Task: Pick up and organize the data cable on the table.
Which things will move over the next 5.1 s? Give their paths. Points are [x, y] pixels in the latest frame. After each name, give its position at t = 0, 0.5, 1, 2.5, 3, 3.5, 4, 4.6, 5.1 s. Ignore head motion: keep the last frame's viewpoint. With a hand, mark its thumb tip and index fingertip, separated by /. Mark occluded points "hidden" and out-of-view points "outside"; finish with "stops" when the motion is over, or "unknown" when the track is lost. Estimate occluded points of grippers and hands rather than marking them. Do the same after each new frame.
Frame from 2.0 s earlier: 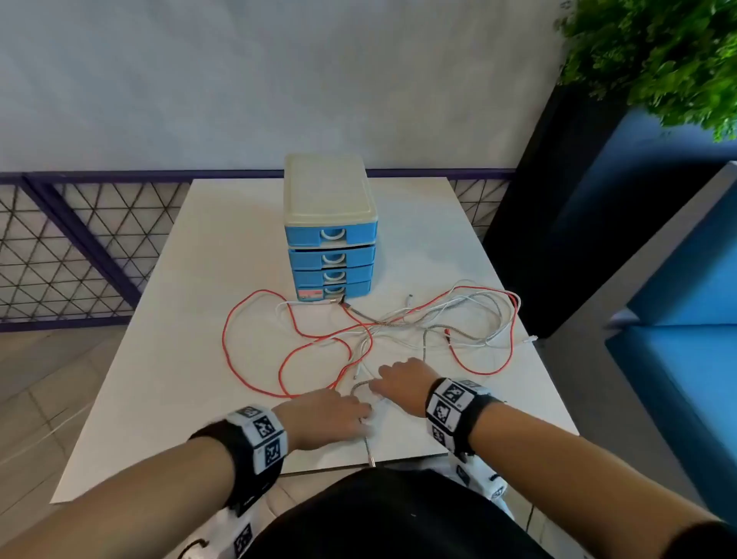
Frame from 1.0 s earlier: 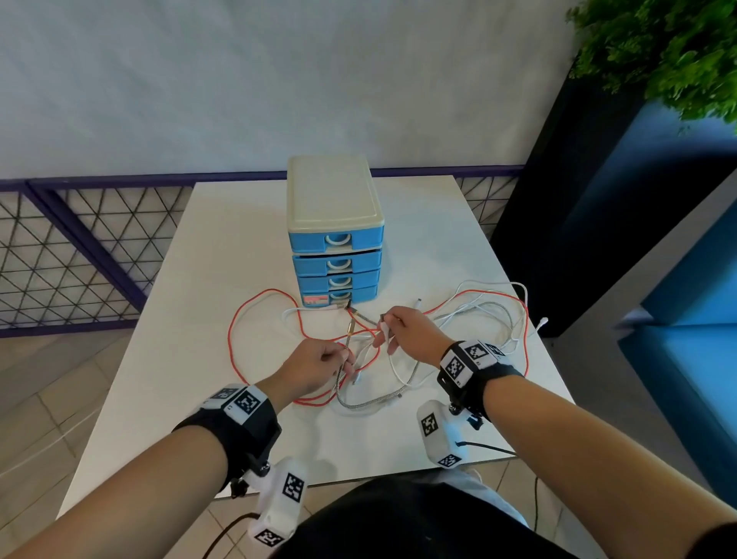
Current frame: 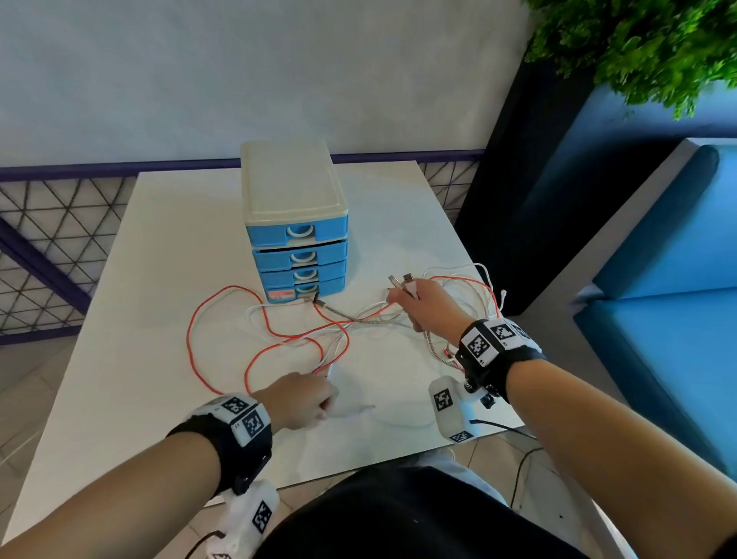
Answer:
bunch of red, white and grey data cables: [363, 323] [352, 331] [361, 326] [343, 338] [345, 339] [353, 340] [357, 337] [343, 340] [352, 333]
left hand: [318, 414]/[321, 416] [328, 331]/[332, 338] [319, 364]/[313, 368] [278, 310]/[289, 312] [304, 325]/[303, 318] [292, 328]/[299, 322] [259, 347]/[272, 343] [302, 310]/[299, 317] [259, 299]/[241, 338]
right hand: [391, 288]/[396, 305] [349, 290]/[336, 298] [366, 277]/[369, 296] [307, 334]/[305, 345] [314, 331]/[307, 340] [349, 309]/[340, 314] [351, 310]/[350, 317] [301, 314]/[320, 329] [328, 275]/[340, 287]

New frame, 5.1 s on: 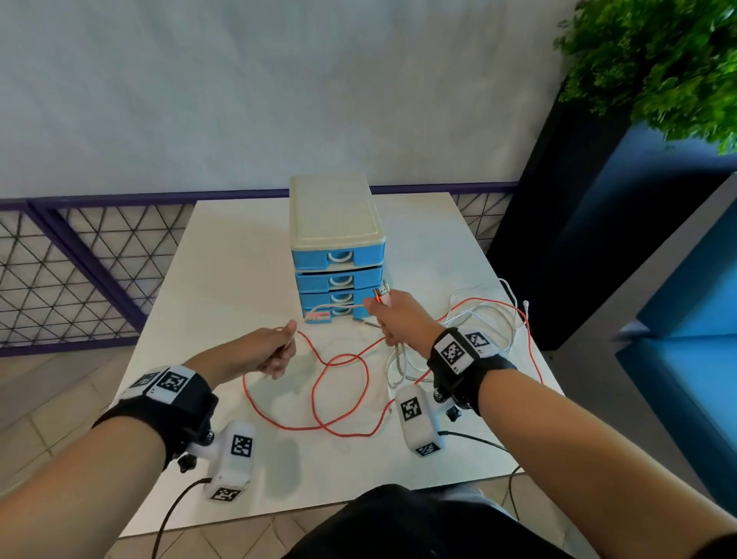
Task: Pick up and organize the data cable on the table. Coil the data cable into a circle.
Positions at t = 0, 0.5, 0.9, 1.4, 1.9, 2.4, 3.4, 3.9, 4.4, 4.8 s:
bunch of red, white and grey data cables: [386, 355] [383, 356] [376, 352] [365, 341] [360, 340] [345, 316] [330, 289] [367, 328] [374, 327] [376, 327]
left hand: [300, 318]/[282, 354] [293, 329]/[291, 329] [353, 288]/[352, 271] [338, 265]/[372, 275] [365, 272]/[366, 300] [327, 306]/[302, 347] [267, 198]/[230, 232] [409, 306]/[409, 347] [360, 314]/[347, 335] [353, 319]/[340, 328]
right hand: [365, 299]/[376, 311] [369, 297]/[354, 304] [353, 291]/[334, 293] [347, 246]/[336, 259] [354, 238]/[347, 255] [416, 213]/[416, 221] [392, 292]/[394, 306] [389, 242]/[386, 255] [379, 257]/[383, 270] [350, 278]/[336, 285]

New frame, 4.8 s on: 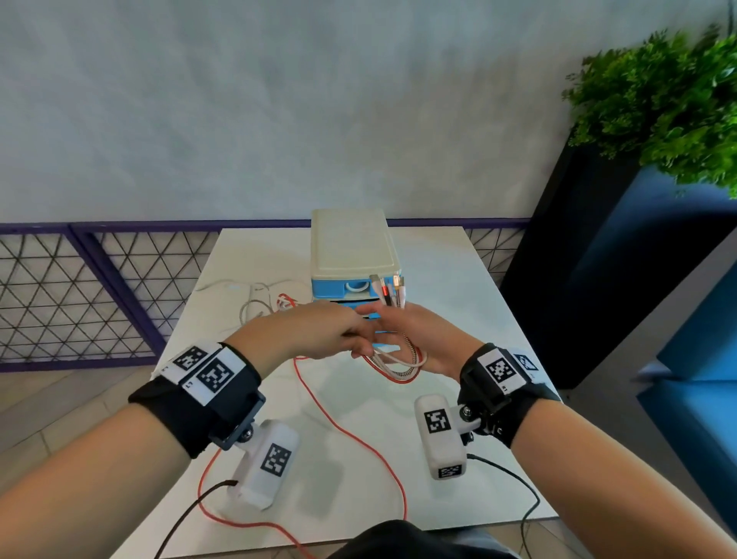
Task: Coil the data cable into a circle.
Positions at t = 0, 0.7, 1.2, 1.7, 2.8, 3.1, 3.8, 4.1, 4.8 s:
bunch of red, white and grey data cables: [391, 357] [388, 336] [369, 321] [378, 317] [374, 317] [377, 319] [392, 315] [395, 307] [399, 317]
left hand: [369, 348]/[356, 356] [369, 318]/[346, 330] [349, 289]/[335, 319] [346, 296]/[341, 322] [380, 307]/[381, 307] [380, 321]/[378, 336] [391, 311]/[360, 361] [371, 325]/[354, 371] [357, 312]/[342, 328]
right hand: [368, 308]/[354, 314] [376, 317]/[368, 342] [359, 303]/[358, 323] [378, 298]/[369, 317] [384, 261]/[362, 298] [354, 284]/[366, 306] [396, 245]/[387, 277] [417, 237]/[408, 266] [380, 272]/[383, 295]

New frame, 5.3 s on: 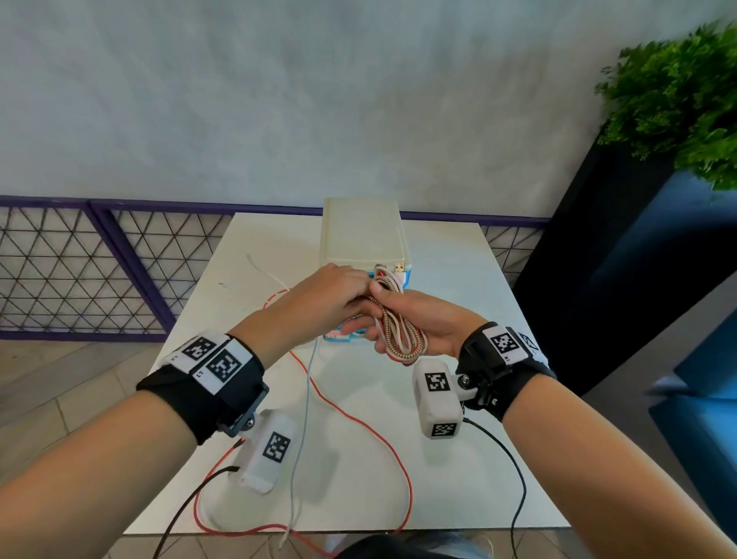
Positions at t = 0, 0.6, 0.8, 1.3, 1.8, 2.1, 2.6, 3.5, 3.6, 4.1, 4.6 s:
bunch of red, white and grey data cables: [397, 323] [398, 324] [405, 325] [419, 300] [437, 297] [407, 300] [425, 312] [407, 320] [402, 318] [386, 306] [399, 296]
left hand: [376, 302]/[370, 308] [378, 325]/[350, 328] [365, 312]/[350, 320] [350, 315]/[339, 335] [255, 311]/[249, 314] [255, 147]/[267, 143] [276, 328]/[261, 307] [338, 337]/[339, 345] [323, 279]/[329, 290] [333, 253]/[322, 243] [339, 398]/[336, 415]
right hand: [367, 285]/[350, 313] [364, 324]/[349, 334] [372, 326]/[362, 333] [398, 291]/[397, 303] [421, 293]/[415, 296] [393, 299]/[390, 306] [410, 301]/[409, 307] [385, 306]/[385, 317] [380, 304]/[376, 314] [362, 284]/[360, 290] [381, 270]/[380, 280]

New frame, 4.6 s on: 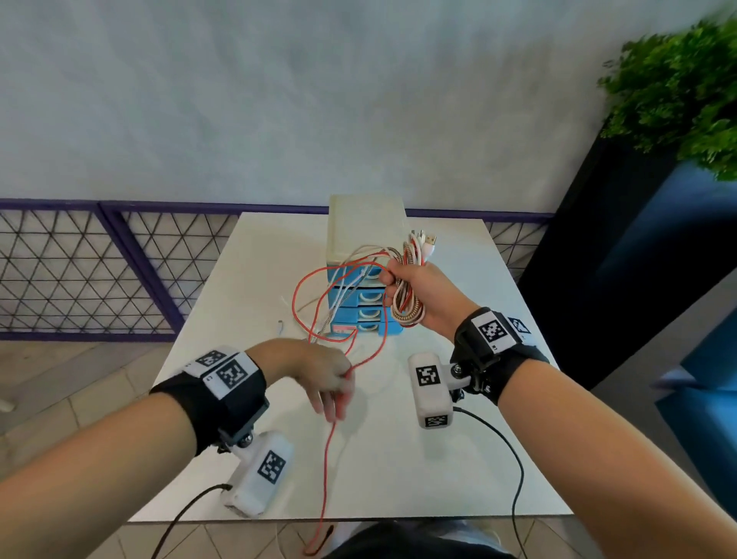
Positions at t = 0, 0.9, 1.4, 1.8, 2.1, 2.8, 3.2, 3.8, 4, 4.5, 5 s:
bunch of red, white and grey data cables: [405, 288] [421, 306] [417, 299] [422, 299] [430, 291] [409, 286] [411, 289] [423, 273] [427, 273] [457, 271] [434, 276]
left hand: [348, 388]/[346, 405] [314, 321]/[323, 325] [372, 294]/[366, 255] [384, 272]/[365, 304] [363, 271]/[359, 294] [422, 273]/[419, 288] [420, 278]/[420, 314] [426, 304]/[414, 334] [427, 313]/[396, 349] [360, 339]/[345, 351] [408, 338]/[400, 351]
right hand: [388, 262]/[387, 272] [406, 294]/[405, 303] [390, 290]/[389, 300] [392, 291]/[388, 300] [408, 274]/[401, 281] [417, 229]/[369, 264] [385, 252]/[387, 275] [418, 219]/[414, 245] [419, 225]/[421, 251] [459, 216]/[461, 239] [423, 226]/[428, 250]

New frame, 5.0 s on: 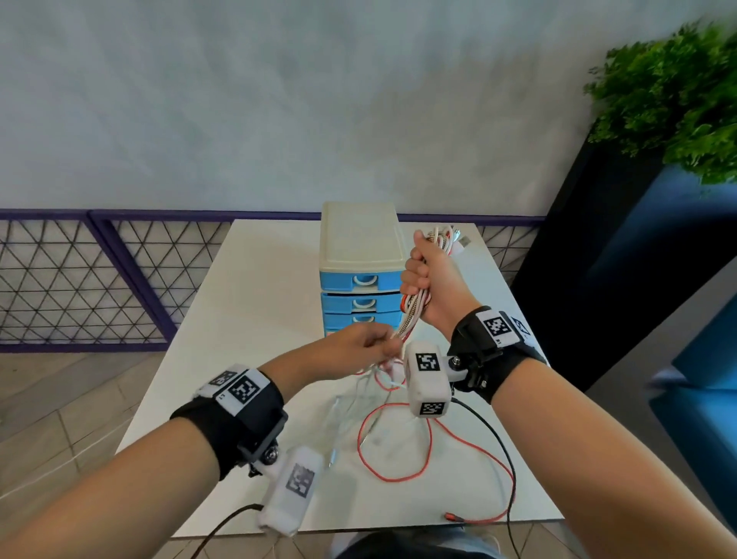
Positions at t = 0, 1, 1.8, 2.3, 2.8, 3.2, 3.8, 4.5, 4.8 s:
bunch of red, white and grey data cables: [426, 282] [403, 318] [435, 288] [439, 292] [426, 290] [418, 291] [434, 288] [405, 300] [403, 298]
left hand: [401, 344]/[394, 359] [376, 293]/[371, 299] [360, 315]/[360, 314] [338, 275]/[351, 291] [339, 330]/[324, 342] [335, 332]/[322, 328] [352, 295]/[358, 334] [403, 292]/[401, 292] [408, 292]/[406, 287]
right hand: [414, 233]/[419, 256] [379, 285]/[358, 311] [407, 268]/[407, 276] [413, 271]/[412, 282] [396, 271]/[405, 277] [385, 276]/[395, 282] [401, 274]/[410, 286] [400, 247]/[359, 277] [378, 261]/[371, 281]

